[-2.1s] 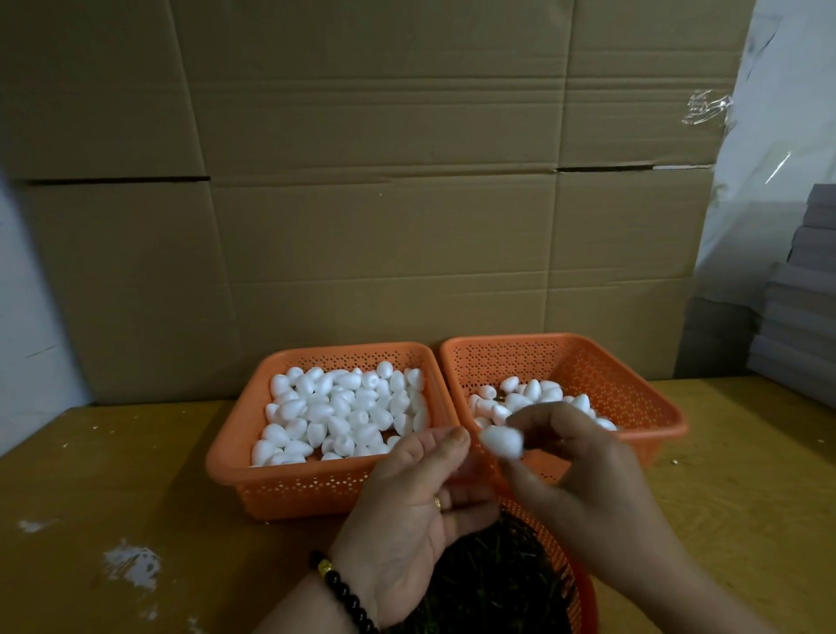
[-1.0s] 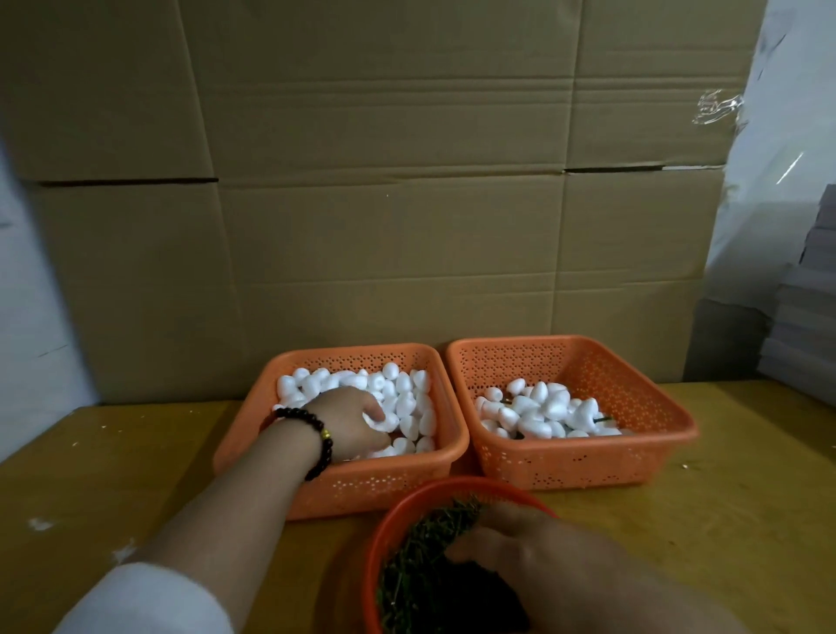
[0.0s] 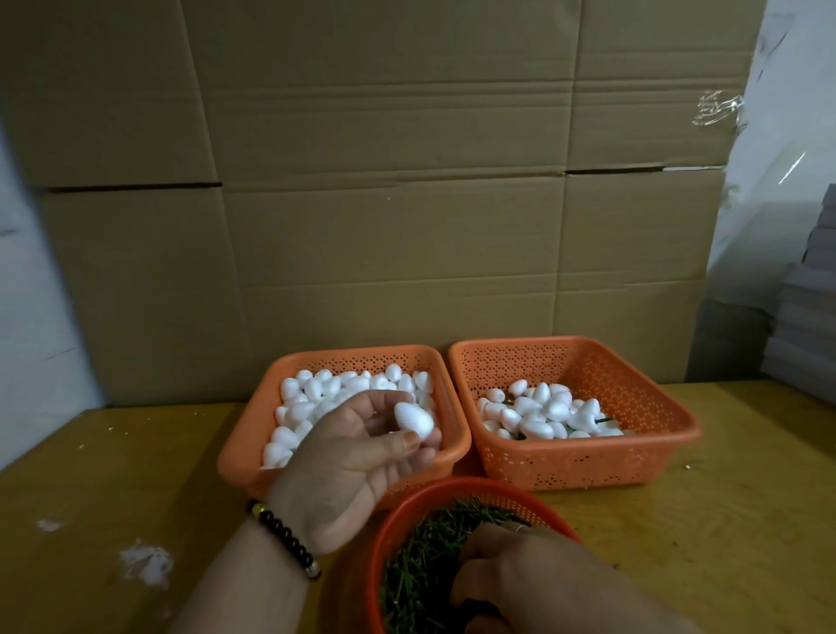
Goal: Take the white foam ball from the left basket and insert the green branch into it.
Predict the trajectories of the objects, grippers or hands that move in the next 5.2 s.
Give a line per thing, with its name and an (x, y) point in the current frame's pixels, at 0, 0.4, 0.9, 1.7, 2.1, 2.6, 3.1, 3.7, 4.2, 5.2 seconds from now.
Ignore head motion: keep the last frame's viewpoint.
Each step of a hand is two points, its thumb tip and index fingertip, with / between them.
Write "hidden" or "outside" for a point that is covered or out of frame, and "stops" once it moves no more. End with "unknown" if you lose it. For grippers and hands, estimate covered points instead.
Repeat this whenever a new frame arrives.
white foam ball: (387, 425) (406, 419) (439, 409) (448, 434) (452, 437) (444, 426) (452, 432) (463, 438) (461, 435) (453, 432)
short green branch: hidden hidden hidden hidden (482, 512) (490, 446) (486, 450) (488, 450) (486, 461) (493, 452)

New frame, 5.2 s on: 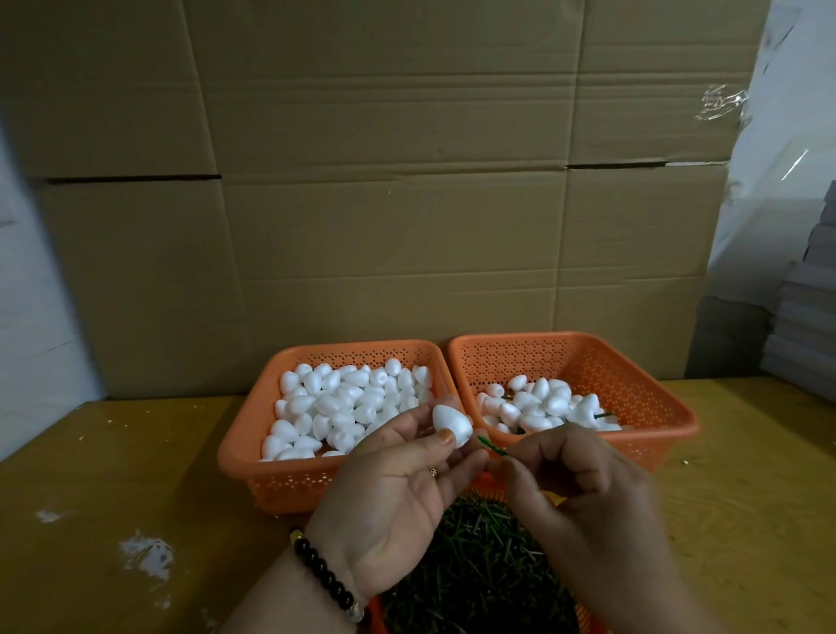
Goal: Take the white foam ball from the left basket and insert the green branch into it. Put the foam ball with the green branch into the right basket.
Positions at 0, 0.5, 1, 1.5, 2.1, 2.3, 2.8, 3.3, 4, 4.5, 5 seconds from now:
white foam ball: (452, 425) (465, 434) (471, 442) (474, 444) (474, 444) (485, 458) (594, 400) hidden hidden hidden hidden
left hand: (458, 442)/(472, 401) (471, 450)/(482, 411) (481, 461)/(492, 420) (485, 464)/(496, 425) (482, 463)/(491, 421) (505, 480)/(503, 435) (471, 447)/(466, 425) (413, 413)/(410, 389) (379, 453)/(379, 418) unknown
right hand: (498, 466)/(510, 465) (498, 472)/(504, 465) (498, 474)/(501, 465) (497, 476)/(501, 467) (475, 488)/(494, 432) (479, 489)/(482, 451) (596, 412)/(597, 390) (579, 419)/(568, 394) (454, 601)/(418, 561) unknown

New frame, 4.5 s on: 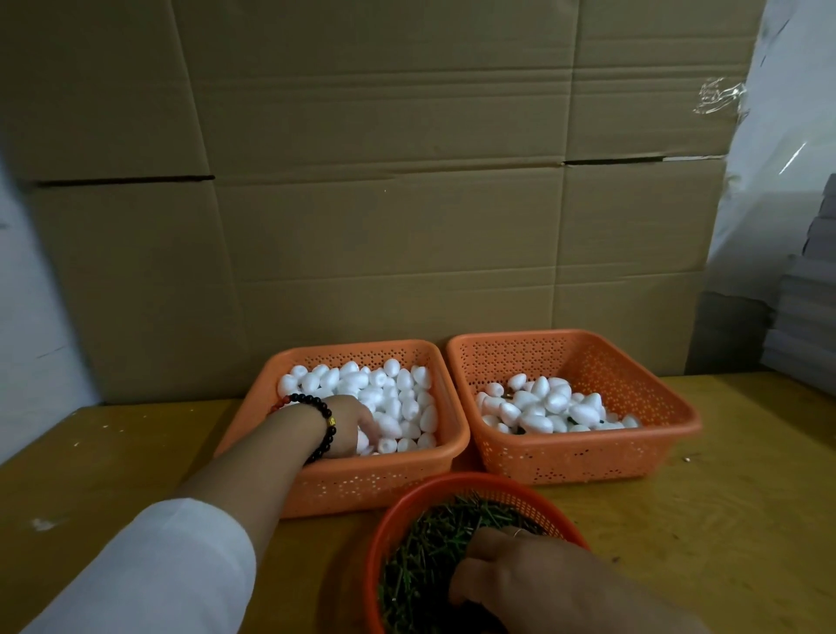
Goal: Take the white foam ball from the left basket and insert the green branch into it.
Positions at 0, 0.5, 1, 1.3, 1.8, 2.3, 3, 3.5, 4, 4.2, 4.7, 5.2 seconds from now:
white foam ball: hidden (374, 386) (417, 423) (420, 424) (428, 424) (424, 428) (433, 432) (442, 427) (458, 437) (464, 441) stops
short green branch: hidden hidden hidden hidden hidden (473, 466) (490, 473) (485, 469) (486, 444) (488, 448) stops

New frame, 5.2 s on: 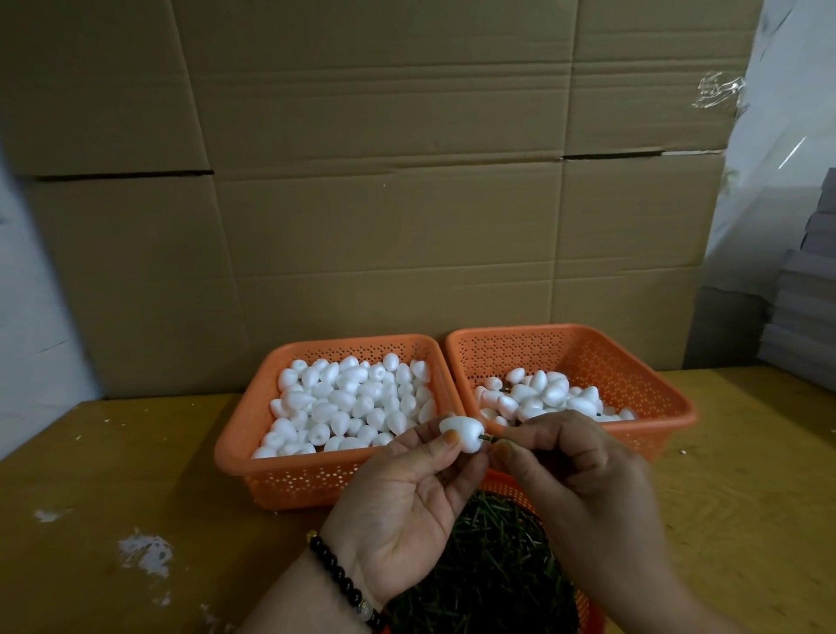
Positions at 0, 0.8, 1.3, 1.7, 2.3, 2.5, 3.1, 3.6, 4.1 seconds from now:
white foam ball: (462, 434) (468, 439) (471, 439) (473, 442) (469, 438) (471, 438) (464, 433) (468, 447) (495, 421)
short green branch: (489, 438) (491, 444) (493, 445) (494, 448) (487, 442) (488, 442) (473, 435) (485, 451) (520, 426)
left hand: (466, 441)/(476, 412) (474, 450)/(486, 420) (472, 449)/(478, 419) (474, 451)/(485, 421) (466, 443)/(474, 414) (467, 446)/(478, 417) (460, 433)/(483, 420) (465, 434)/(485, 428) (456, 414)/(478, 436)
right hand: (496, 453)/(500, 448) (493, 455)/(496, 453) (495, 456)/(494, 451) (490, 457)/(494, 454) (482, 452)/(494, 442) (495, 458)/(496, 449) (485, 466)/(495, 431) (485, 467)/(477, 442) (526, 436)/(526, 440)

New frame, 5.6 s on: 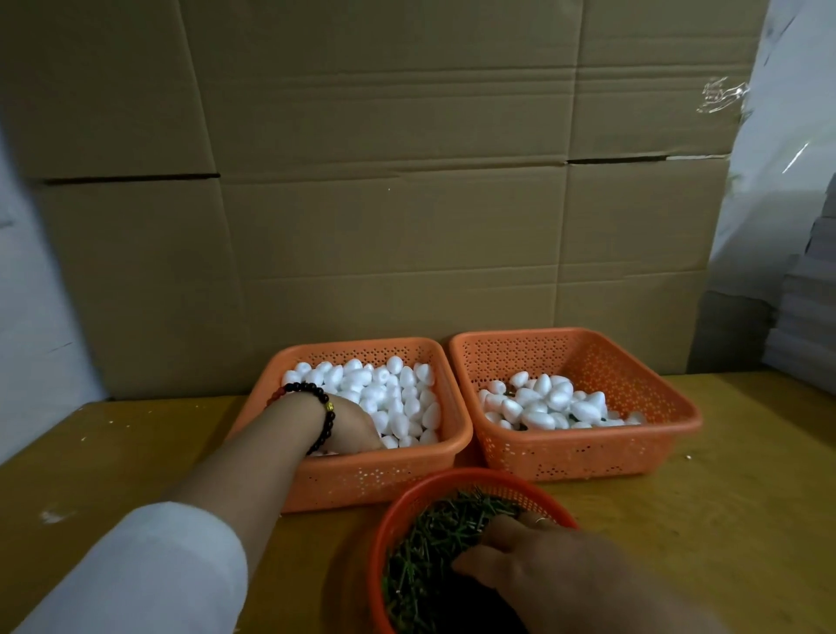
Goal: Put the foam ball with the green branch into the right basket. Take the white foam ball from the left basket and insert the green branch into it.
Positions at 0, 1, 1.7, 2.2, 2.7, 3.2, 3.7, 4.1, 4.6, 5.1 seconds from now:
white foam ball: hidden hidden (403, 395) (448, 422) (458, 427) (442, 418) (446, 428) (447, 416) (470, 428) (473, 437)
short green branch: hidden hidden hidden hidden (505, 426) (509, 444) (490, 466) (487, 443) (490, 440) (492, 450)
left hand: (394, 454)/(385, 438) (376, 450)/(377, 449) (405, 405)/(405, 372) (459, 445)/(457, 408) (468, 446)/(464, 416) (451, 441)/(450, 400) (464, 463)/(466, 412) (458, 414)/(471, 395) (476, 428)/(493, 417) (483, 444)/(488, 423)
right hand: (470, 597)/(435, 553) (454, 570)/(447, 540) (477, 535)/(471, 532) (487, 475)/(484, 456) (514, 453)/(498, 427) (503, 454)/(481, 437) (484, 476)/(482, 452) (505, 465)/(489, 438) (490, 458)/(504, 452) (489, 462)/(502, 463)

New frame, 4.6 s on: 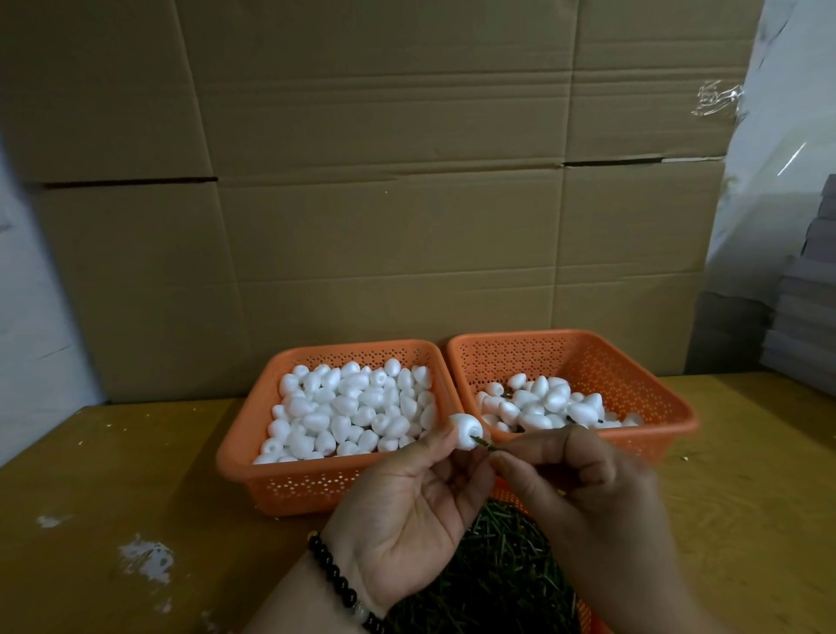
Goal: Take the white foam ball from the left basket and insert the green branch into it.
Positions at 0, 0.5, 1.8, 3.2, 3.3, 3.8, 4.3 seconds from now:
white foam ball: (465, 431) (468, 440) (463, 435) (496, 437) (503, 433) (568, 391) (625, 387)
short green branch: (485, 443) (488, 453) (484, 448) (495, 475) (500, 470) (543, 386) hidden
left hand: (471, 431)/(488, 420) (478, 447)/(484, 426) (467, 442)/(480, 422) (484, 451)/(497, 419) (486, 453)/(498, 419) (451, 429)/(452, 408) (414, 413)/(419, 402)
right hand: (485, 461)/(499, 455) (484, 465)/(497, 466) (473, 487)/(488, 444) (496, 457)/(475, 433) (505, 449)/(489, 425) (574, 395)/(570, 385) (616, 413)/(616, 390)

